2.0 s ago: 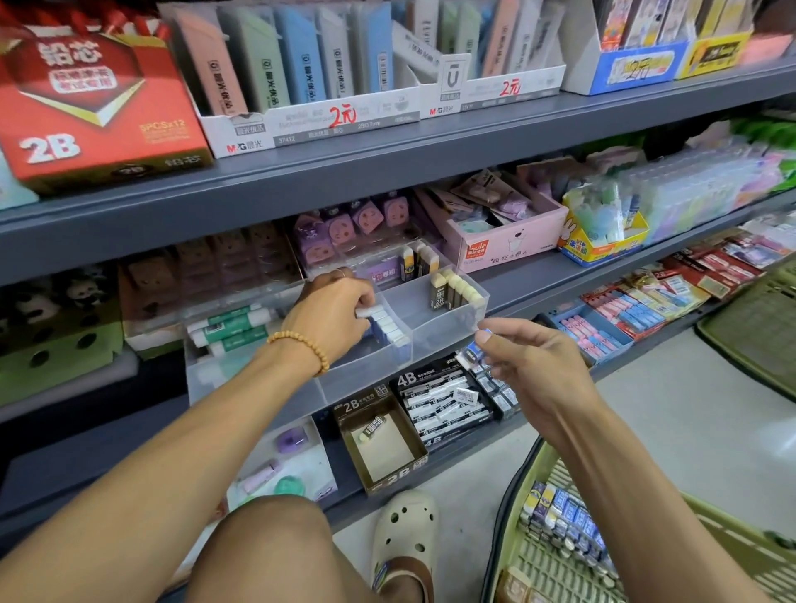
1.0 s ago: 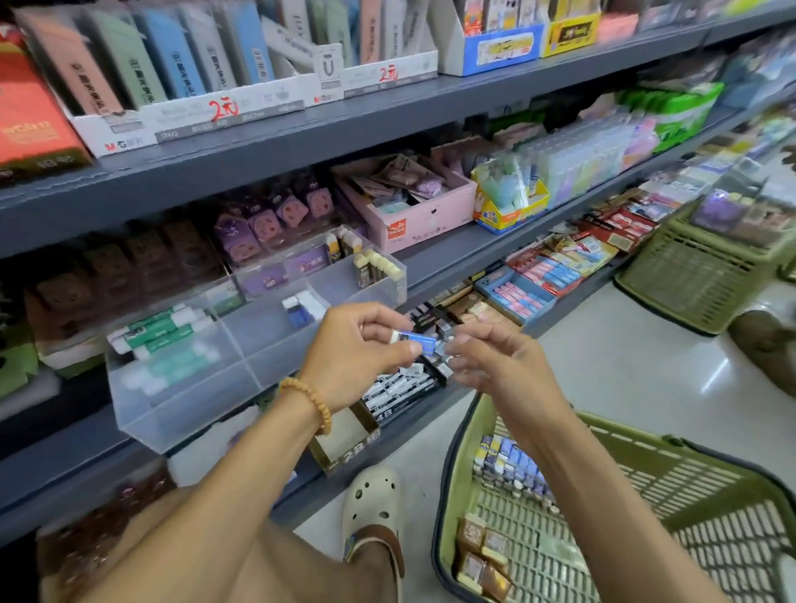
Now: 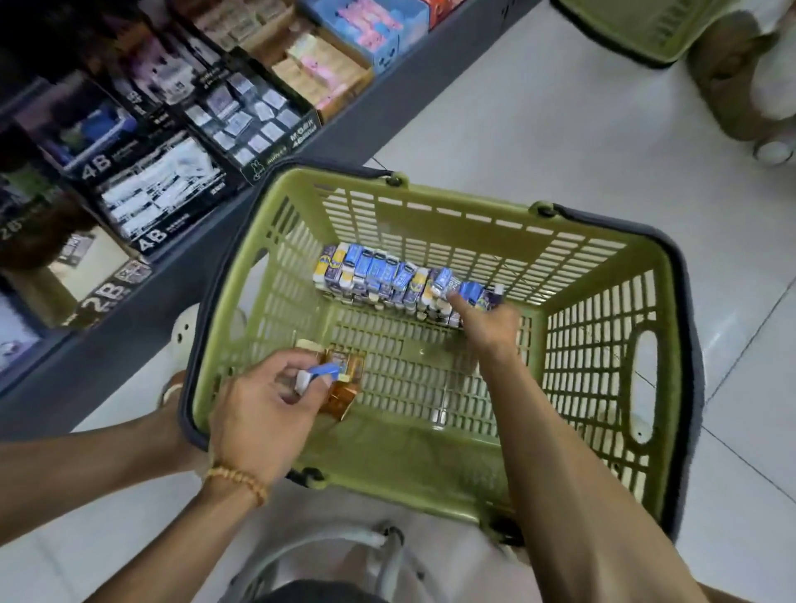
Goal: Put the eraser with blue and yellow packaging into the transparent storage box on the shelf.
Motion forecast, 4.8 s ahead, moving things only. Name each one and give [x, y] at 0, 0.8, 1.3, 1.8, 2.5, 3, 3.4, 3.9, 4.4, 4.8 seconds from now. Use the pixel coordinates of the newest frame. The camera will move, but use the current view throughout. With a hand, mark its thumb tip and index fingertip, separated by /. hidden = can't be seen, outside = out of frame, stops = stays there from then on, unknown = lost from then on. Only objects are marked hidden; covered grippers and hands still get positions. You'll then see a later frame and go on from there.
blue and white eraser: [320, 373] [318, 369] [320, 369] [318, 369] [305, 352] [23, 197] outside outside hidden hidden
bunch of assorted small erasers: [473, 298] [462, 297] [467, 296] [467, 293] [472, 280] [261, 136] outside outside outside outside
blue and white eraser: hidden hidden [459, 286] [459, 282] [463, 253] [224, 90] outside outside outside outside
blue and white eraser: hidden hidden hidden hidden [488, 254] [255, 65] outside outside outside hidden
left hand: [328, 378]/[319, 372] [332, 372]/[323, 360] [332, 373]/[323, 368] [330, 371]/[319, 368] [315, 360]/[302, 343] [33, 217]/outside unknown
right hand: [440, 282]/[475, 304] [439, 275]/[475, 295] [430, 289]/[467, 295] [445, 298]/[460, 287] [450, 280]/[461, 267] [209, 151]/[216, 120] outside outside outside outside

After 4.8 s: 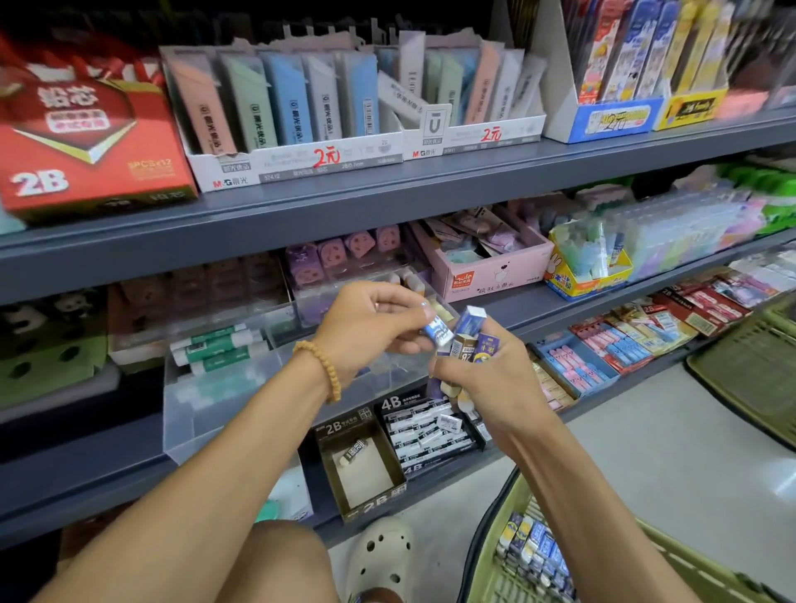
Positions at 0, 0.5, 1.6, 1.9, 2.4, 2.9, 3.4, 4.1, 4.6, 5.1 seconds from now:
bunch of assorted small erasers: [465, 351] [456, 365] [462, 380] [469, 377] [464, 370] [464, 351] [467, 342] [508, 330] [525, 322] [520, 323]
blue and white eraser: [437, 329] [349, 355] [350, 365] hidden hidden hidden hidden hidden hidden hidden
blue and white eraser: [470, 323] [464, 332] [350, 337] [354, 359] [355, 366] hidden hidden hidden hidden hidden
blue and yellow eraser: [439, 385] [430, 372] [437, 378] [441, 376] [436, 367] [436, 346] [440, 344] [393, 280] [418, 285] [420, 294]
cream eraser in black sleeve: hidden hidden hidden hidden hidden hidden hidden [489, 328] [507, 322] [500, 322]
left hand: [434, 317]/[432, 315] [353, 355]/[353, 345] [353, 341]/[360, 323] [357, 366]/[361, 354] [379, 327]/[370, 341] [429, 373]/[429, 335] [439, 379]/[445, 332] [398, 283]/[395, 277] [417, 292]/[418, 279] [421, 285]/[422, 282]
right hand: [430, 368]/[438, 339] [424, 372]/[433, 344] [430, 376]/[437, 341] [438, 369]/[445, 336] [433, 359]/[446, 328] [428, 350]/[445, 312] [430, 349]/[450, 309] [495, 291]/[493, 305] [510, 290]/[506, 301] [501, 298]/[498, 304]

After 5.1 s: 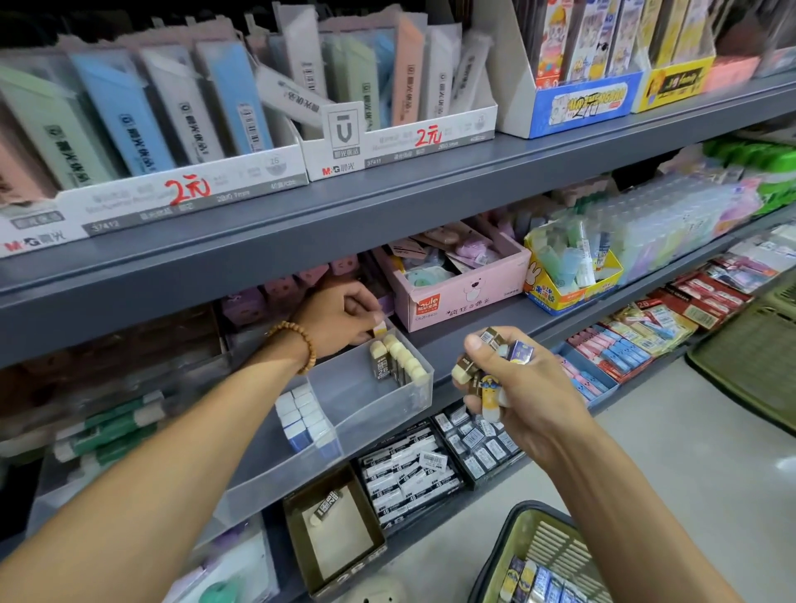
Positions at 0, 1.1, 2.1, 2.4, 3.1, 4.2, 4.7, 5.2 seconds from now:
bunch of assorted small erasers: [491, 367] [499, 388] [473, 399] [489, 396] [505, 399] [495, 346] [501, 351] [510, 352]
cream eraser in black sleeve: [468, 367] [390, 344] hidden hidden hidden [382, 361] stops
cream eraser in black sleeve: hidden [479, 369] [436, 375] [415, 361] [392, 366] [389, 373] stops
blue and yellow eraser: hidden hidden hidden hidden [474, 411] [367, 315] [366, 307] [369, 302]
blue and yellow eraser: hidden hidden hidden hidden hidden [481, 339] [490, 345] [498, 347]
blue and yellow eraser: hidden hidden hidden hidden hidden [512, 338] [521, 346] [529, 349]
left hand: [379, 318]/[378, 315] [374, 342]/[373, 320] [433, 350]/[425, 354] [410, 341]/[409, 331] [398, 376]/[398, 366] [359, 309]/[353, 297] [362, 292]/[359, 282] [363, 286]/[360, 279]
right hand: [465, 339]/[465, 341] [464, 380]/[463, 350] [422, 396]/[428, 377] [441, 390]/[447, 367] [470, 372]/[478, 387] [467, 326]/[467, 329] [477, 329]/[476, 335] [484, 332]/[483, 337]

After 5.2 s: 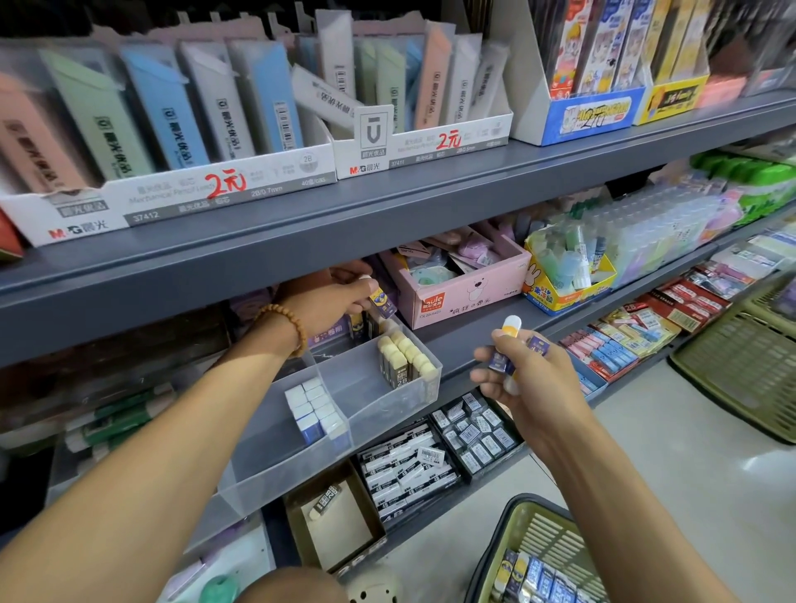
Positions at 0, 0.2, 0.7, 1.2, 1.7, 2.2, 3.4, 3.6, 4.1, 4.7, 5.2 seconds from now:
bunch of assorted small erasers: [516, 349] [519, 349] [520, 349] [527, 350] [523, 349] [505, 354] [469, 341] [474, 352] [455, 339] hidden hidden
blue and yellow eraser: [379, 298] [375, 303] [383, 304] [374, 302] [385, 317] hidden hidden hidden hidden hidden hidden
blue and yellow eraser: [505, 344] [507, 344] [509, 345] [516, 344] [509, 342] [467, 335] [347, 324] [347, 325] [348, 333] hidden hidden
blue and yellow eraser: [535, 347] [538, 348] [541, 347] [546, 347] [540, 349] [513, 353] [469, 338] [475, 355] [437, 333] [421, 341] [342, 310]
blue and white eraser: hidden hidden hidden hidden hidden hidden hidden hidden [472, 344] [461, 324] [456, 332]
left hand: [373, 283]/[371, 276] [371, 289]/[370, 281] [383, 294]/[382, 282] [367, 289]/[367, 285] [387, 299]/[391, 300] [388, 302]/[391, 308] [346, 316]/[353, 306] [347, 316]/[351, 304] [363, 299]/[358, 304] [413, 362]/[418, 351] [363, 322]/[346, 301]
right hand: [492, 329]/[491, 335] [494, 329]/[493, 334] [496, 330]/[495, 336] [502, 329]/[499, 336] [495, 330]/[495, 335] [460, 349]/[459, 343] [454, 334]/[450, 336] [460, 348]/[452, 338] [436, 342]/[434, 332] [431, 322]/[434, 302] [444, 317]/[436, 323]

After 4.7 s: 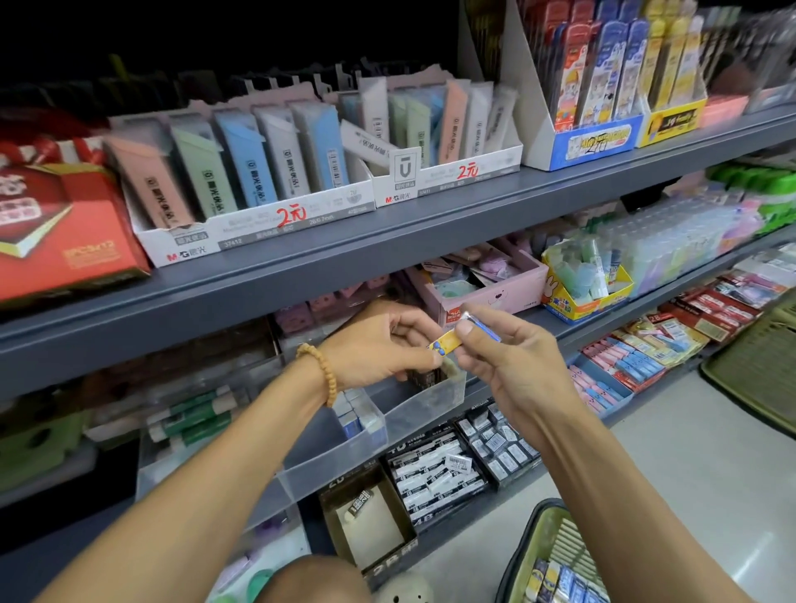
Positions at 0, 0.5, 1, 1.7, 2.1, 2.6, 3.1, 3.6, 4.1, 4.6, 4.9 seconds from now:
blue and yellow eraser: [446, 343] [376, 319] [389, 326] [389, 330] hidden hidden hidden hidden hidden hidden hidden
blue and white eraser: [481, 328] [478, 336] [484, 356] [464, 347] [439, 348] [506, 467] outside outside outside outside outside
left hand: [440, 362]/[444, 351] [394, 329]/[379, 311] [395, 328]/[397, 315] [399, 328]/[394, 316] [441, 365]/[445, 346] [506, 479]/[512, 465] outside outside outside outside outside
right hand: [455, 327]/[457, 310] [467, 323]/[459, 329] [473, 342]/[475, 351] [469, 344]/[473, 350] [448, 350]/[448, 352] [575, 482]/[564, 488] outside outside outside outside outside

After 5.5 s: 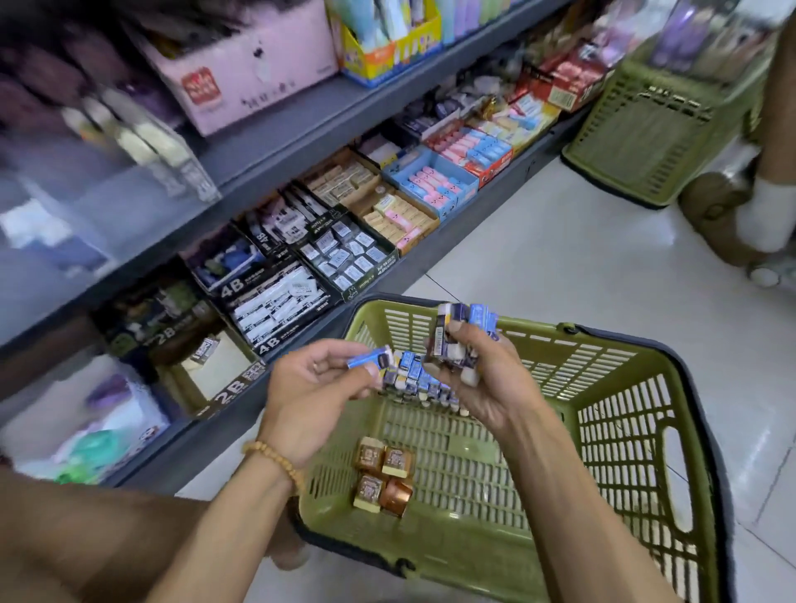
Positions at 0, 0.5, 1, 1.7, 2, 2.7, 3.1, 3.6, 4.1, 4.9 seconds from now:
blue and white eraser: [369, 361] [138, 221] outside [9, 230] hidden hidden hidden hidden hidden hidden
bunch of assorted small erasers: [460, 338] [329, 210] [173, 147] [142, 149] [110, 134] [177, 94] [187, 99] [178, 102] [154, 93] [176, 80]
blue and yellow eraser: [442, 332] [299, 198] [122, 138] [91, 140] [46, 131] [8, 102] [85, 109] [90, 112] hidden hidden
left hand: [377, 372]/[372, 354] [149, 234]/[118, 207] outside [27, 231]/[19, 216] [11, 92]/[15, 61] outside [76, 95]/[61, 72] [98, 112]/[93, 93] [105, 82]/[118, 67] [109, 87]/[108, 69]
right hand: [440, 329]/[442, 324] [286, 190]/[291, 186] [113, 127]/[119, 124] [68, 123]/[88, 124] [49, 123]/[31, 111] [111, 82]/[125, 77] [117, 87]/[142, 80] [108, 103]/[130, 84] [66, 109]/[97, 71] [98, 81]/[120, 65]

